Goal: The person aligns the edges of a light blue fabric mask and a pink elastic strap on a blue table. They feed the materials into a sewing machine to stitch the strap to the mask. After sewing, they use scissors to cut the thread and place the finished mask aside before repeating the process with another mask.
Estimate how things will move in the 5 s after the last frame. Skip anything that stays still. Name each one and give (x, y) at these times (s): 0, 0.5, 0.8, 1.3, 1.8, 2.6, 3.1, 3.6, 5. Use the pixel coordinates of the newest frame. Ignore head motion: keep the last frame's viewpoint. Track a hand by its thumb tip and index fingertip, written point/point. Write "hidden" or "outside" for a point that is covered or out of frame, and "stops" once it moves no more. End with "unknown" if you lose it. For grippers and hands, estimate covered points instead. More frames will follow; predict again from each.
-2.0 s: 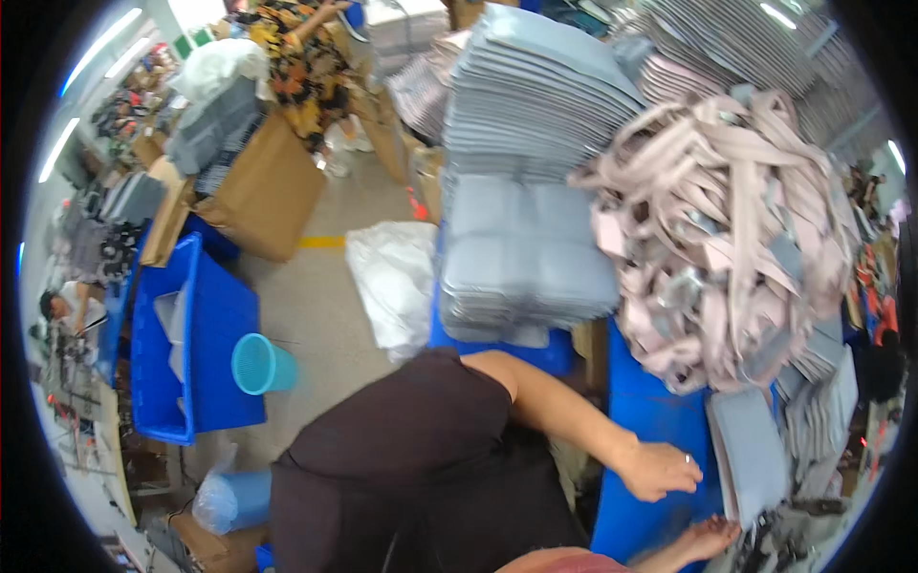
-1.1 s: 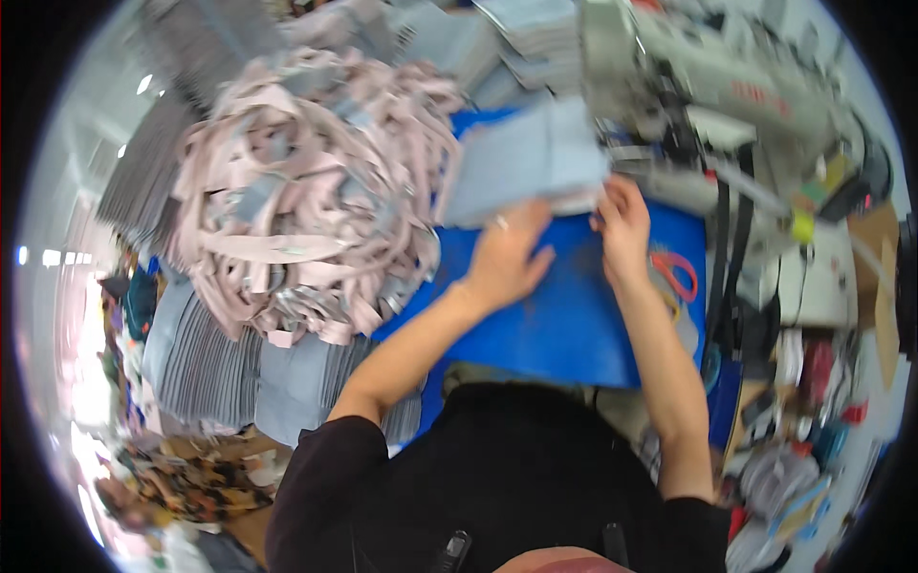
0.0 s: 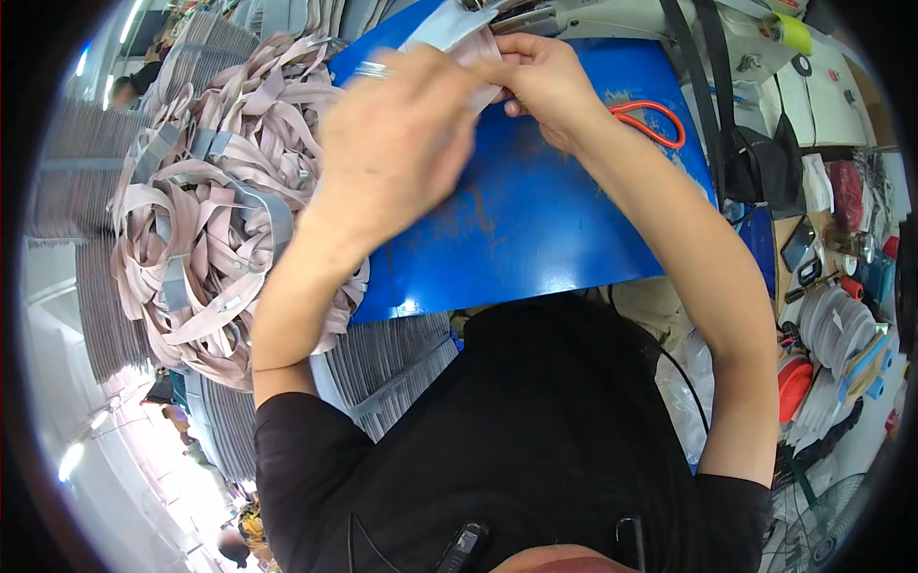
light blue fabric pouch with pink lining: (448, 36) (423, 82) (414, 86) (402, 205) (445, 138) (400, 75) (418, 32) (420, 42) (409, 101)
left hand: (469, 111)/(491, 63) (393, 68)/(460, 42) (394, 56)/(444, 28) (447, 63)/(461, 32) (529, 131)/(505, 78) (493, 129)/(518, 102) (410, 79)/(445, 27) (387, 77)/(428, 50) (505, 150)/(499, 85)
right hand: (481, 69)/(476, 58) (488, 68)/(482, 52) (482, 52)/(479, 40) (485, 40)/(479, 38) (539, 137)/(530, 105) (516, 101)/(503, 91) (476, 36)/(480, 36) (487, 66)/(491, 43) (530, 124)/(527, 96)

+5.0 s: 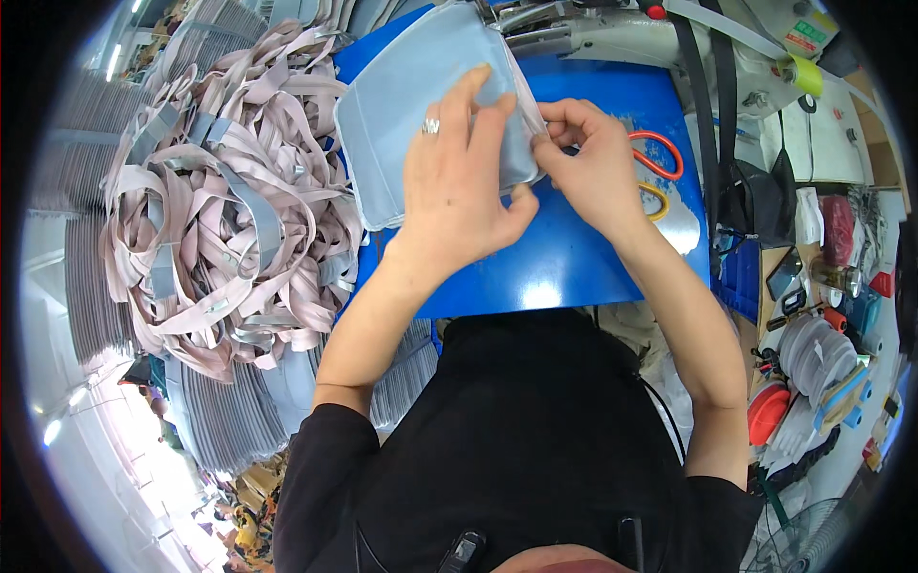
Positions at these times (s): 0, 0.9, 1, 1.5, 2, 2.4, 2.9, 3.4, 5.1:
light blue fabric pouch with pink lining: (416, 107) (379, 27) (416, 21) (383, 33) (288, 65) (333, 88) (442, 147) (441, 133) (387, 63)
left hand: (507, 167)/(509, 102) (460, 64)/(492, 28) (423, 87)/(458, 27) (433, 70)/(479, 45) (445, 53)/(473, 28) (487, 69)/(487, 53) (452, 102)/(439, 61) (359, 157)/(350, 132) (344, 89)/(332, 70)
right hand: (533, 142)/(533, 114) (497, 55)/(493, 50) (492, 54)/(492, 49) (500, 79)/(501, 57) (493, 56)/(497, 53) (496, 48)/(495, 51) (504, 113)/(514, 96) (522, 78)/(498, 70) (533, 58)/(524, 49)

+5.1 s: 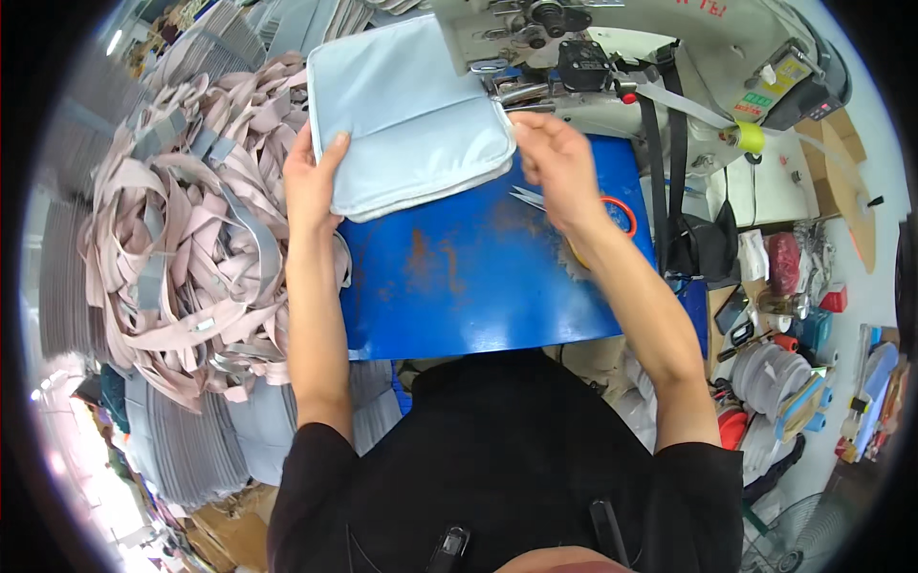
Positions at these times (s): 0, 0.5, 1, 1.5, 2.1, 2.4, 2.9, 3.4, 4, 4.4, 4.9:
light blue fabric pouch with pink lining: (407, 122) (395, 118) (376, 185) (386, 181) (371, 175) (323, 20) outside outside stops
red and yellow handled scissors: (602, 219) (602, 219) (602, 219) (582, 245) (516, 197) (557, 213) (546, 226) (544, 228) (542, 230) (545, 231) (560, 228)
pink strap loop: hidden hidden hidden hidden hidden hidden hidden hidden (106, 168) (90, 143) hidden
left hand: (349, 136)/(337, 115) (348, 126)/(339, 107) (338, 239)/(317, 222) (348, 231)/(328, 218) (362, 224)/(332, 198) (337, 66)/(298, 55) outside (464, 134)/(446, 111) (92, 169)/(79, 166) unknown

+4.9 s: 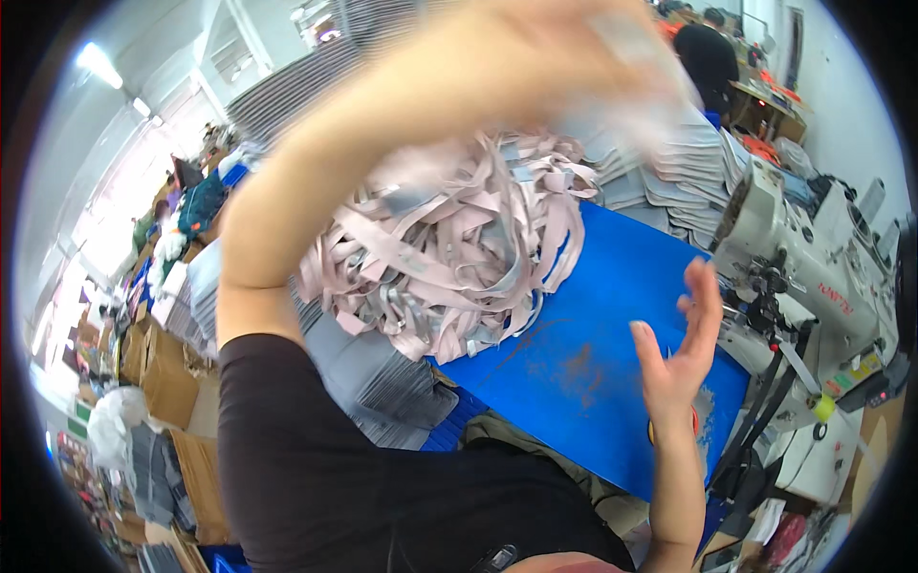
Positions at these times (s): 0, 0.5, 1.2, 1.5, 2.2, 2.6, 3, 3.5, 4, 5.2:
pink strap loop: (631, 107) (582, 370) (567, 403) (557, 424) (631, 356) (604, 340) (615, 340) (607, 341) (606, 343) (615, 456)
light blue fabric panel with mesh pocket: hidden hidden (579, 330) (615, 409) (590, 385) (575, 384) (580, 383) (579, 383) (579, 382) (601, 353)
left hand: (635, 100)/(646, 76) (288, 48)/(269, 35) (593, 424)/(624, 394) (685, 411)/(690, 376) (605, 340)/(599, 319) (588, 331)/(586, 321) (584, 319)/(589, 310) (579, 323)/(589, 307) (572, 326)/(588, 311) (667, 289)/(666, 280)
right hand: (644, 320)/(704, 267) (629, 382)/(622, 376) (659, 328)/(632, 319) (635, 389)/(631, 370) (625, 386)/(627, 364) (613, 391)/(611, 387) (623, 385)/(623, 369) (619, 387)/(616, 380) (623, 384)/(616, 375) (664, 351)/(653, 341)

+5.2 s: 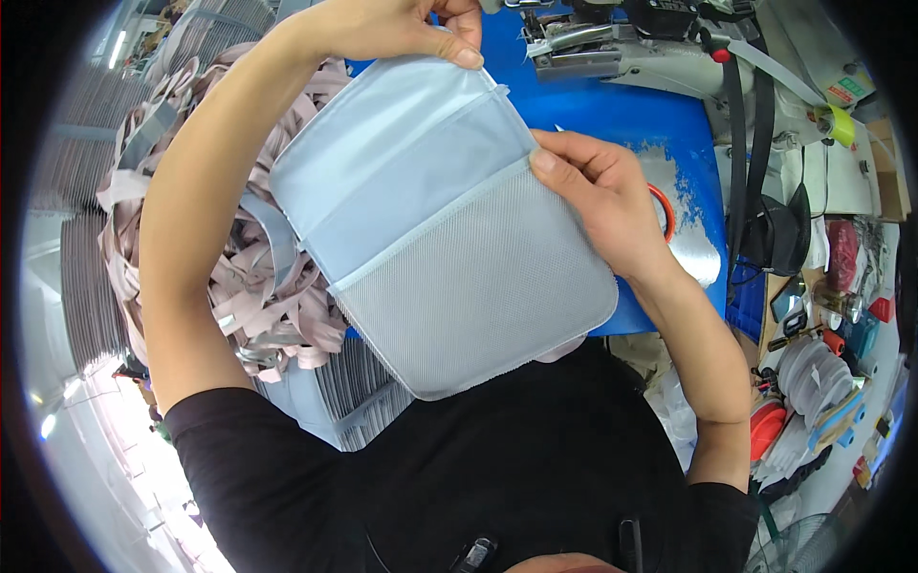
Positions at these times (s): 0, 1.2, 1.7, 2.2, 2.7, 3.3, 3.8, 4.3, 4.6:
pink strap loop: (559, 352) (540, 280) (535, 231) (546, 233) (536, 180) (567, 164) (562, 241) (524, 159) (525, 133)
light blue fabric panel with mesh pocket: (445, 229) (472, 148) (471, 109) (463, 73) (495, 37) (485, 197) (468, 128) (457, 40) (512, 39)
left hand: (473, 70)/(468, 57) (489, 4)/outside (484, 188)/(526, 110) (438, 150)/(543, 122) (438, 68)/(480, 45) (556, 106)/(558, 68) (447, 209)/(531, 172) (413, 85)/(515, 65) (447, 71)/(485, 36)
right hand: (535, 160)/(514, 149) (557, 73)/(546, 75) (559, 83)/(540, 68) (568, 133)/(547, 104) (548, 83)/(535, 68) (549, 95)/(535, 71) (577, 203)/(554, 168) (549, 111)/(529, 78) (547, 100)/(533, 66)

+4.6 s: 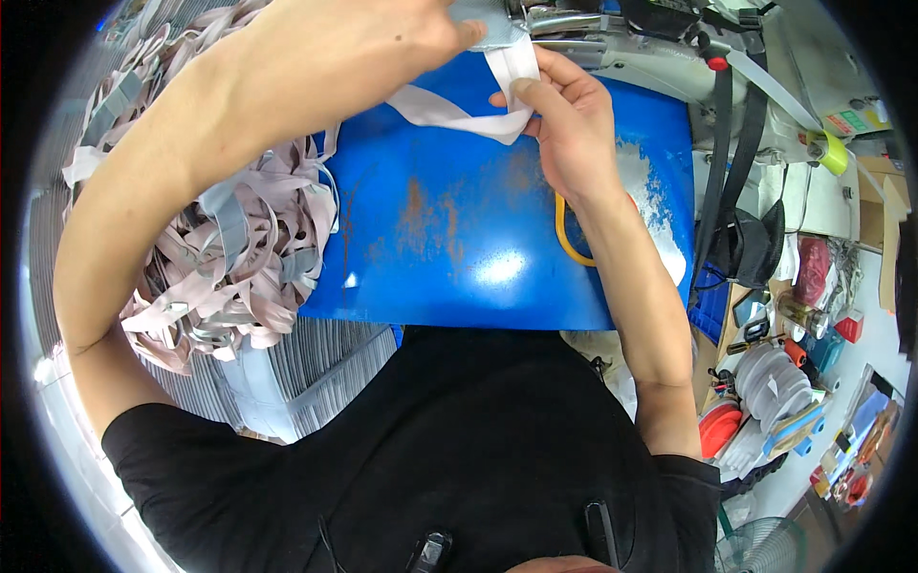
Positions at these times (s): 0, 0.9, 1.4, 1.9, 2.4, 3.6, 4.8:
pink strap loop: (488, 122) (550, 145) (492, 281) (463, 166) (461, 141) (475, 184) (500, 99)
light blue fabric panel with mesh pocket: (485, 21) (470, 148) (442, 139) (449, 43) (485, 30) (435, 107) (389, 33)
left hand: (406, 53)/(455, 17) (496, 220)/(517, 162) (402, 246)/(514, 215) (383, 106)/(500, 80) (419, 60)/(449, 30) (422, 169)/(457, 118) (499, 82)/(541, 46)
right hand: (516, 87)/(506, 50) (532, 164)/(519, 155) (541, 207)/(528, 165) (517, 98)/(507, 69) (513, 65)/(506, 52) (516, 149)/(532, 147) (520, 64)/(514, 51)

